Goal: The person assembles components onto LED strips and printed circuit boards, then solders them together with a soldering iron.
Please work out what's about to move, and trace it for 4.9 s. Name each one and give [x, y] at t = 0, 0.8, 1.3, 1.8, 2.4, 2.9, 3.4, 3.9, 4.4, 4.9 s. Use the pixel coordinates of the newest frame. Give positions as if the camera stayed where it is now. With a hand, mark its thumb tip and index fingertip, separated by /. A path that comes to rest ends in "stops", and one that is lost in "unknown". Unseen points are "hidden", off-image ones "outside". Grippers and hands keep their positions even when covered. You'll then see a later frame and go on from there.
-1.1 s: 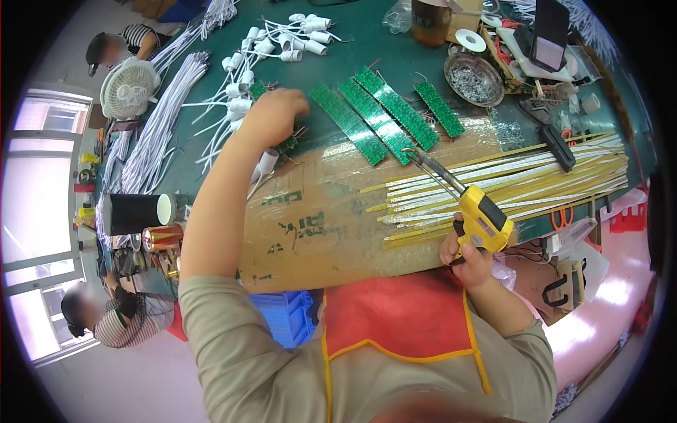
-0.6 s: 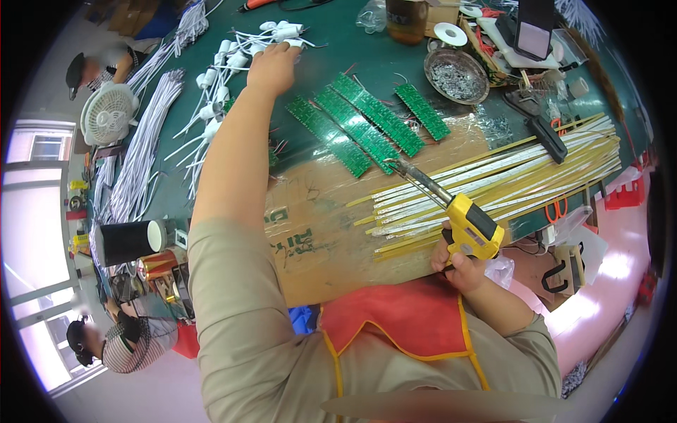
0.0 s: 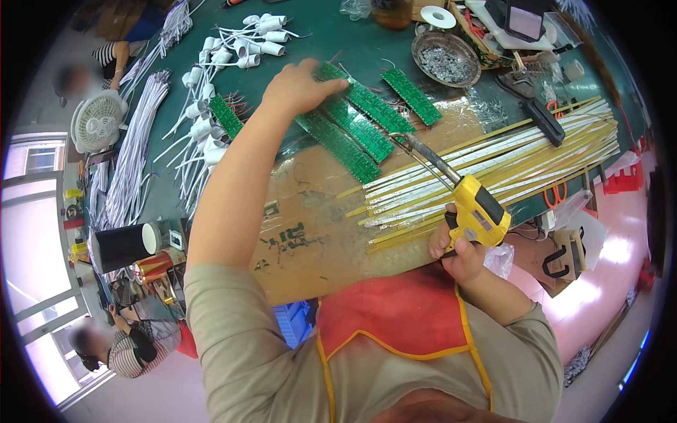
yellow soldering gun: [476, 207] [478, 204] [482, 199] [483, 200] [483, 199] [489, 199] [489, 199] [484, 197] [482, 206] [476, 215]
long green circuit board: [336, 144] [326, 147] [321, 146] [313, 162] [303, 236] [343, 242] [342, 237] [346, 238] [337, 234] [337, 234]
long green circuit board: [354, 126] [342, 127] [337, 127] [320, 141] [315, 221] [349, 224] [350, 218] stops
long green circuit board: [368, 102] [358, 108] [351, 111] [330, 125] [326, 206] [362, 203] [367, 199] stops
left hand: [345, 87]/[313, 67] [359, 133]/[352, 101] [377, 132]/[362, 104] [367, 141]/[340, 123] [361, 238]/[341, 209] [408, 229]/[383, 202] [406, 230]/[397, 175] [373, 229]/[362, 172] [223, 47]/[202, 51] [226, 37]/[204, 53]
right hand: [462, 243]/[448, 204] [463, 241]/[452, 201] [468, 231]/[454, 196] [468, 234]/[455, 198] [465, 232]/[453, 197] [471, 230]/[458, 194] [471, 229]/[458, 194] [469, 228]/[455, 193] [466, 239]/[454, 202] [458, 249]/[449, 209]

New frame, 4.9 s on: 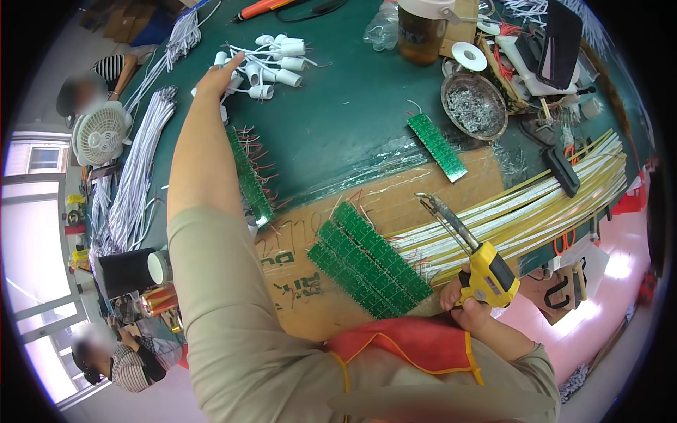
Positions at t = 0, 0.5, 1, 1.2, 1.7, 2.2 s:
bunch of white wired lamp sockets: [268, 63] [278, 61] [309, 65] [333, 77] [370, 117] [365, 123]
left hand: [241, 56]/[216, 69] [259, 59]/[228, 62] [304, 70]/[285, 47] [331, 94]/[312, 61] [375, 157]/[353, 118] [335, 189]/[320, 166]

